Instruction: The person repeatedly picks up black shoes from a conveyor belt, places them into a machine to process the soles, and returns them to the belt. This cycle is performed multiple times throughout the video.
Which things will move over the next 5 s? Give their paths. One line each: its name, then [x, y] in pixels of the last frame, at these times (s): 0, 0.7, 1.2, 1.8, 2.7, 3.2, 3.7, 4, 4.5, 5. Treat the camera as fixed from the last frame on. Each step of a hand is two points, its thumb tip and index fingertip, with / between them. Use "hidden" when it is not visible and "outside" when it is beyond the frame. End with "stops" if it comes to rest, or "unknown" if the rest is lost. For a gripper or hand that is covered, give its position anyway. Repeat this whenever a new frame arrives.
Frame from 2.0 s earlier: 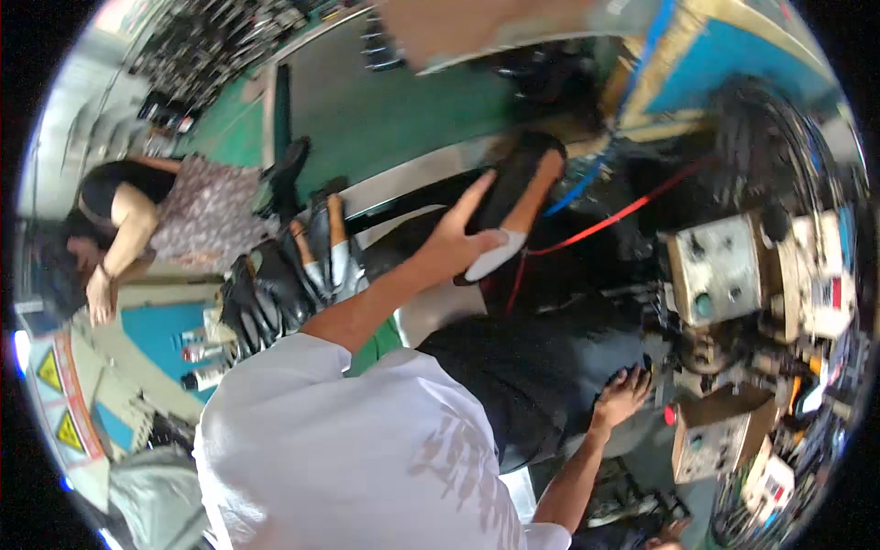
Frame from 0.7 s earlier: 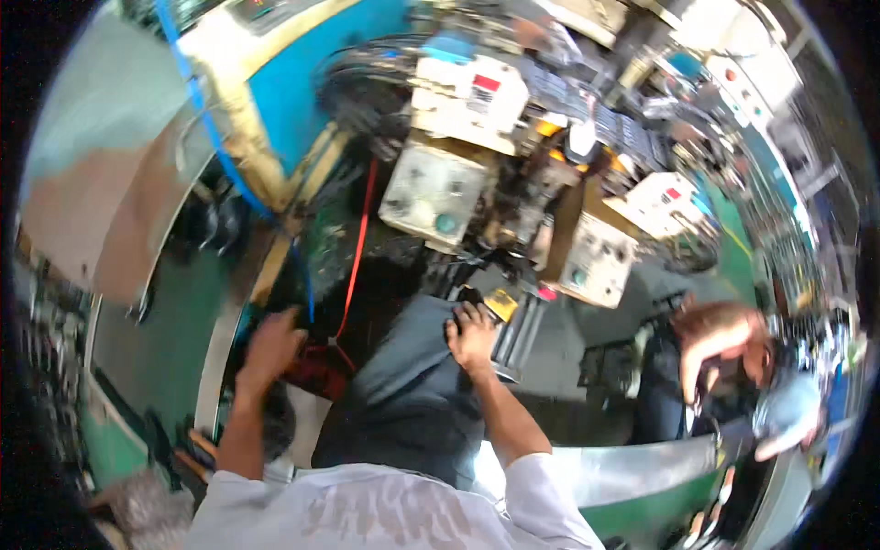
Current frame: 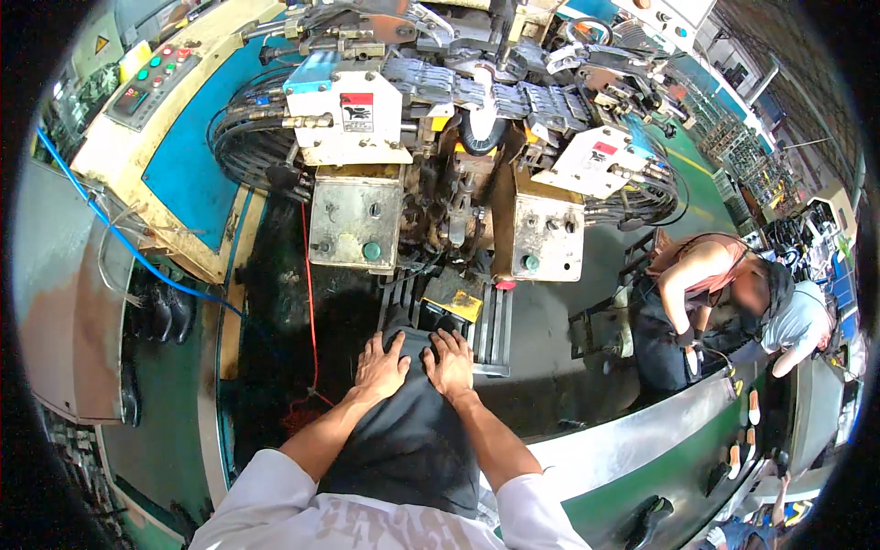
black shoe with tan and white sole: [481, 121] [481, 121] [481, 121] [478, 185] [261, 325] [194, 531] outside outside stops
left hand: [407, 361]/[400, 333] [406, 361]/[398, 334] [396, 276]/[394, 268] [475, 165]/[465, 166] [295, 384]/[244, 330] [216, 530]/[194, 537] outside outside [333, 386]/[324, 370] [429, 388]/[434, 376]
right hand: [428, 351]/[435, 335] [425, 353]/[433, 336] [422, 354]/[430, 336] [428, 353]/[436, 338] [426, 351]/[429, 334] [405, 328]/[412, 309] [401, 329]/[406, 309] [409, 333]/[411, 314] [428, 346]/[431, 327] [597, 500]/[611, 494]

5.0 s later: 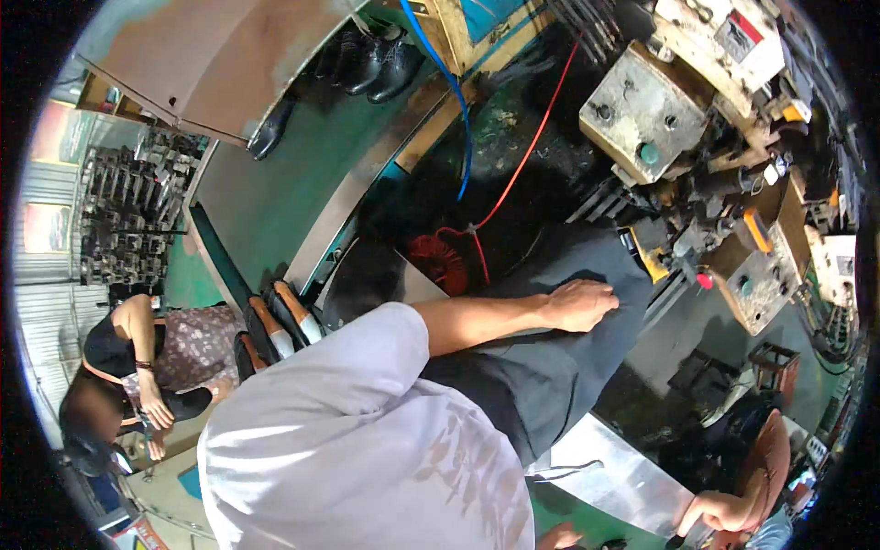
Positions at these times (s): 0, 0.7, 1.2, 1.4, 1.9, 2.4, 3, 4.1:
left hand: [599, 315]/[611, 308] [589, 297]/[601, 292] [589, 277]/[600, 274] [591, 282]/[602, 280] [586, 412]/[591, 409] [589, 404]/[596, 402] [586, 409]/[594, 406] [588, 411]/[596, 410]
right hand: [586, 515]/[596, 520] [529, 524]/[550, 532] [520, 486]/[537, 506] [521, 486]/[536, 507] [507, 459]/[534, 484] [511, 456]/[529, 483] [504, 456]/[528, 480] [498, 453]/[524, 477]

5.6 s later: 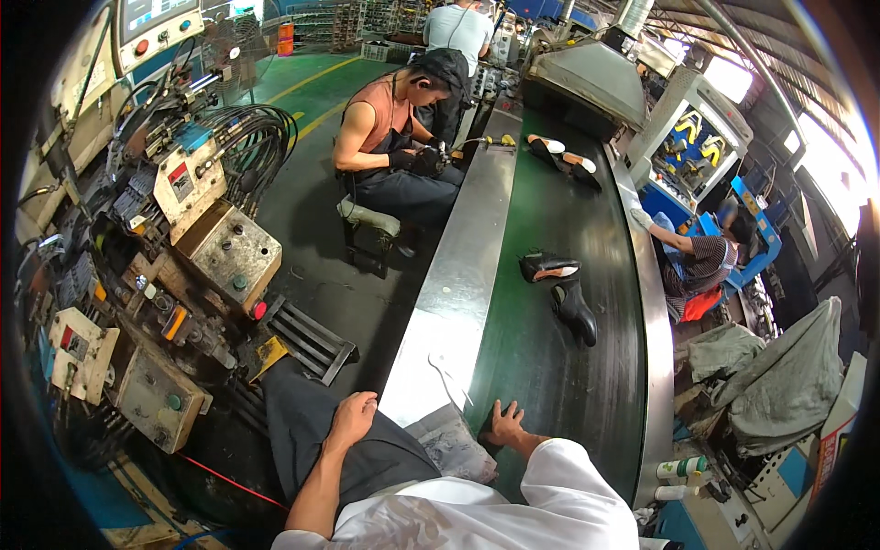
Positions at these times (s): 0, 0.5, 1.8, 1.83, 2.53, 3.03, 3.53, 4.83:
right hand: [483, 438]/[498, 404] [485, 443]/[498, 408] [496, 443]/[501, 418] [495, 443]/[500, 419] [489, 449]/[501, 417] [434, 403]/[441, 381] [426, 402]/[432, 382] [458, 472]/[473, 442]

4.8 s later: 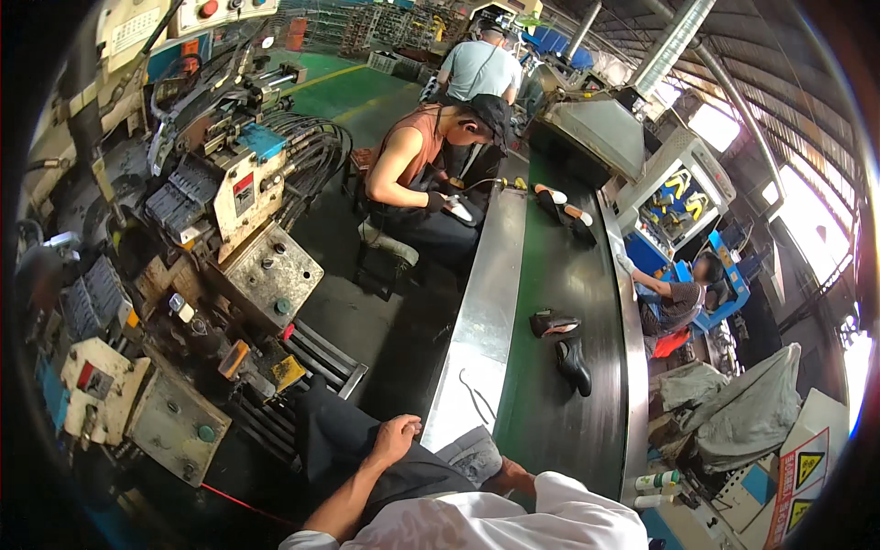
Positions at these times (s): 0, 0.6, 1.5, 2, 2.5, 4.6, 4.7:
black shoe with tan and white sole: [573, 367] [573, 367] [573, 367] [573, 367] [573, 367] [565, 383] [564, 385]
gray cloth pad: [472, 456] [438, 452] [457, 452] [460, 446] [469, 453] stops
left hand: [413, 426]/[418, 420] [393, 430]/[399, 426] [425, 427]/[430, 422] [421, 423]/[421, 417] [428, 428]/[428, 419] [434, 433]/[433, 427] [435, 432]/[434, 427]
right hand: [478, 485]/[486, 459] [469, 462]/[463, 445] [457, 462]/[459, 446] [459, 455]/[444, 434] [455, 451]/[461, 440] [555, 405]/[568, 405] [555, 407]/[568, 406]

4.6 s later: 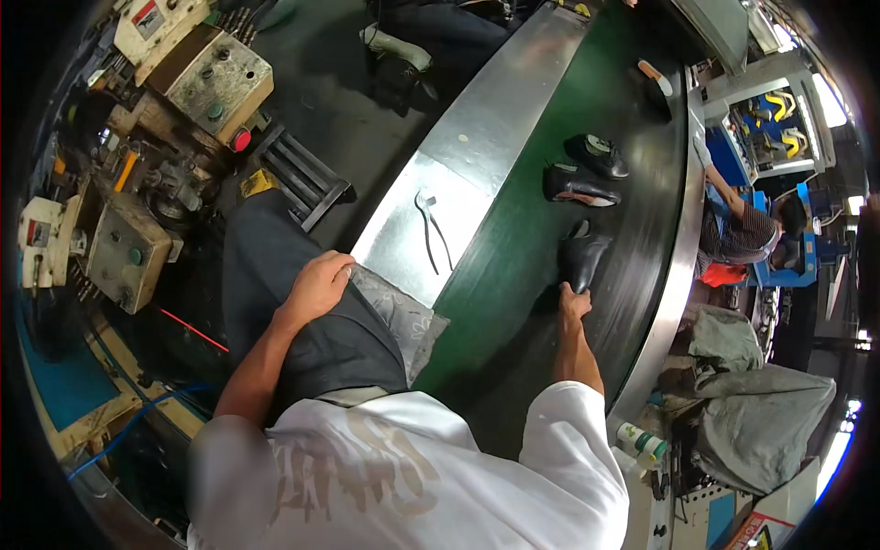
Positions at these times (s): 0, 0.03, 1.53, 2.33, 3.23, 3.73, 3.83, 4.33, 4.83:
black shoe with tan and white sole: [582, 257] [579, 261] [249, 264] [99, 135] [80, 127] stops
left hand: [347, 268]/[352, 260] [351, 267]/[355, 260] [210, 226]/[214, 230] [62, 285]/[52, 283] [60, 297]/[53, 290] [57, 305]/[53, 297] [58, 303]/[53, 295] [60, 293]/[55, 286] [60, 285]/[57, 286]
right hand: [563, 284]/[582, 290] [562, 286]/[581, 293] [298, 323]/[257, 299] [127, 163]/[99, 147] [97, 160]/[83, 134] [73, 144]/[68, 121] [71, 144]/[67, 123] [269, 187]/[249, 166] [579, 298]/[604, 286]

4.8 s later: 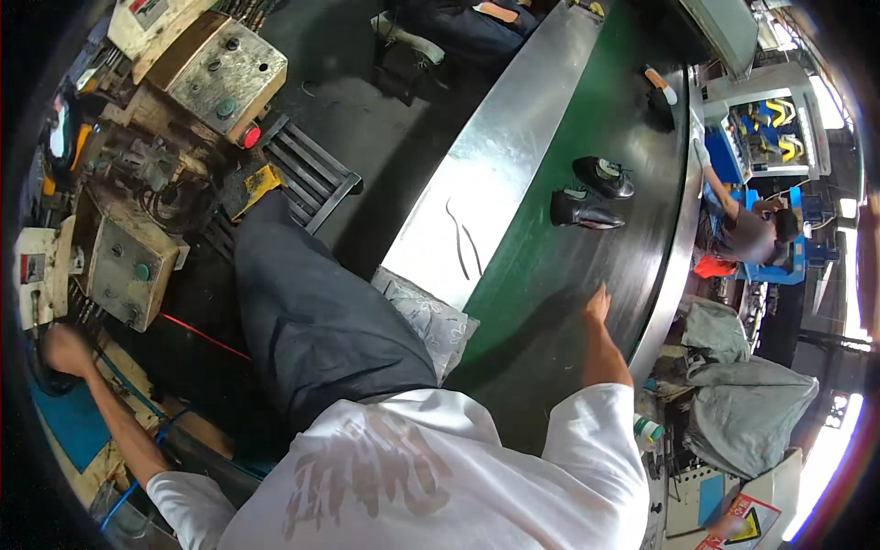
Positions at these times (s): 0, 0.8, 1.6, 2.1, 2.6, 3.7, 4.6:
black shoe with tan and white sole: [59, 135] [59, 135] [59, 135] [59, 135] [59, 135] [66, 237] [146, 430]
black shoe with tan and white sole: [586, 210] [565, 224] [273, 311] [246, 314] [243, 307] [51, 171] [76, 164]
left hand: [55, 321]/[51, 322] [182, 351]/[172, 333] [237, 240]/[238, 223] [226, 256]/[227, 245] [233, 248]/[236, 239] [67, 263]/[69, 224] [200, 464]/[154, 411]
right hand: [582, 291]/[604, 280] [552, 237]/[580, 217] [324, 308]/[326, 252] [329, 335]/[285, 315] [324, 325]/[289, 313] [125, 188]/[97, 164] [115, 188]/[94, 165]

